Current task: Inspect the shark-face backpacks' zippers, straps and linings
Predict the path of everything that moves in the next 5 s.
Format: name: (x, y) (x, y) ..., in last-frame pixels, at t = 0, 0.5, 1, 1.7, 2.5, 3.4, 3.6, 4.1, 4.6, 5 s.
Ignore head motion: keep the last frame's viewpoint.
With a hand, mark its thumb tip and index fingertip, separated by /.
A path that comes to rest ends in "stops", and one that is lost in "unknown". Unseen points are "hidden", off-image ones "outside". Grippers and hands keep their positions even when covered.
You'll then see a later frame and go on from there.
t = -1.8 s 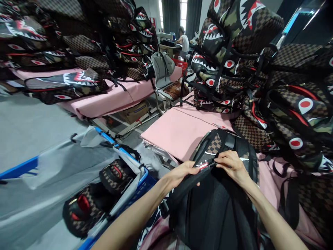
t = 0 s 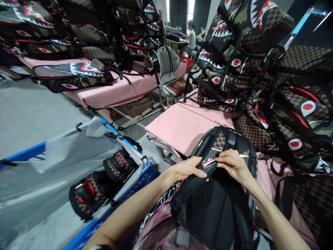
small black thread snips: (214, 162) (227, 159) (221, 159) (220, 158) (218, 158) (208, 163) (224, 159) (232, 177) (232, 175) (231, 174)
left hand: (208, 179)/(211, 170) (206, 183)/(211, 171) (203, 178)/(208, 169) (202, 178)/(207, 169) (202, 179)/(208, 170) (206, 182)/(210, 171) (210, 181)/(215, 170) (230, 180)/(232, 169) (234, 182)/(236, 169) (233, 182)/(233, 170)
right hand: (218, 164)/(215, 161) (231, 163)/(229, 158) (225, 160)/(222, 157) (223, 159)/(220, 157) (222, 159)/(219, 156) (215, 160)/(211, 157) (229, 163)/(227, 157) (238, 183)/(237, 174) (238, 184)/(236, 175) (236, 183)/(234, 174)

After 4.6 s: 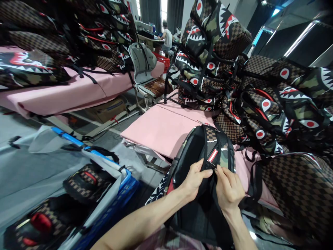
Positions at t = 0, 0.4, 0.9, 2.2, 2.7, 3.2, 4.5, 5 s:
black checkered camo backpack: (204, 183) (203, 184) (206, 182) (205, 180) (205, 177) (207, 178) stops
small black thread snips: (214, 167) (214, 167) (217, 161) (215, 159) (208, 213) (243, 210) (227, 189) (226, 189)
left hand: (217, 173)/(217, 162) (215, 173)/(216, 163) (209, 176)/(209, 164) (207, 178)/(208, 166) (189, 162)/(200, 168) (183, 182)/(190, 191) (216, 185)/(216, 188) (212, 183)/(214, 187)
right hand: (220, 174)/(217, 166) (219, 174)/(216, 166) (222, 166)/(219, 161) (217, 162)/(216, 159) (207, 194)/(203, 200) (229, 209)/(227, 205) (233, 195)/(232, 188) (231, 192)/(228, 189)

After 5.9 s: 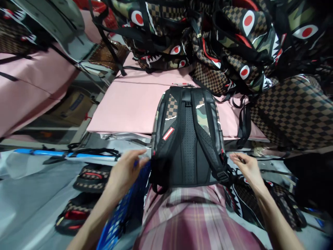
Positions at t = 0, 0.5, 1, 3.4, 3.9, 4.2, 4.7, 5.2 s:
black checkered camo backpack: (188, 135) (187, 140) (188, 142) (190, 122) (187, 122) (187, 123) (181, 115) (179, 120)
small black thread snips: (240, 159) (233, 166) (230, 167) hidden (233, 104) (231, 75) (165, 69) (170, 67)
left hand: (149, 158)/(149, 155) (154, 173)/(160, 165) (157, 177)/(154, 179) (187, 95)/(185, 81) (153, 74)/(155, 74) (150, 73)/(153, 74) (144, 73)/(150, 82) (138, 81)/(145, 88)
right hand: (229, 155)/(228, 154) (224, 166)/(222, 168) (220, 169)/(220, 172) unknown

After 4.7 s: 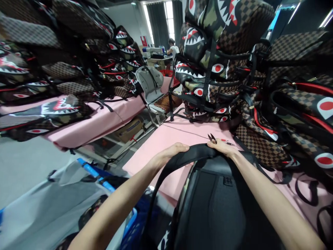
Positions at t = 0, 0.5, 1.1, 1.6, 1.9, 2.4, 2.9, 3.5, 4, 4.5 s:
black checkered camo backpack: (221, 212) (217, 224) outside outside outside outside outside outside (219, 249) outside
small black thread snips: (212, 140) (218, 139) (250, 209) outside outside outside hidden outside hidden hidden
left hand: (193, 149)/(195, 156) (185, 160)/(189, 165) (200, 230)/(199, 227) outside outside outside outside unknown
right hand: (206, 145)/(211, 148) (212, 140)/(214, 145) (228, 196)/(235, 214) outside outside outside unknown

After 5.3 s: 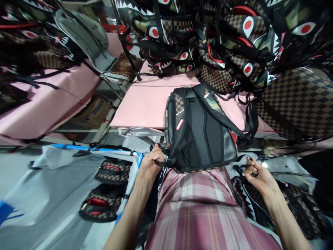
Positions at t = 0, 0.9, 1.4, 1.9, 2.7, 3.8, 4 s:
black checkered camo backpack: (199, 129) (198, 129) (199, 125) (206, 125) (197, 126) (191, 127) (190, 125)
small black thread snips: (254, 172) (254, 172) (237, 165) (200, 168) (234, 145) (236, 147) (232, 133)
left hand: (156, 147)/(156, 144) (144, 143)/(144, 140) (184, 163)/(188, 152) (186, 158)/(194, 148) (173, 132)/(167, 126) (154, 113)/(155, 111) (168, 121)/(168, 117)
right hand: (250, 159)/(251, 159) (245, 172)/(246, 166) (223, 161)/(218, 156) (201, 161)/(198, 162) (227, 142)/(229, 140) (225, 142)/(230, 142) (224, 129)/(228, 127)

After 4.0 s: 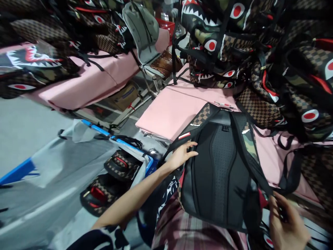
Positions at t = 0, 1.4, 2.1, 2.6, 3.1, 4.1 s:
black checkered camo backpack: (221, 168) hidden (222, 161) (222, 157) (224, 164) (225, 161)
small black thread snips: (280, 210) (212, 146) (241, 124) (238, 138) (234, 164) (239, 131)
right hand: (268, 199)/(271, 193) (210, 148)/(212, 143) (241, 124)/(242, 129) (238, 137)/(237, 140) (234, 156)/(234, 158) (240, 134)/(240, 128)

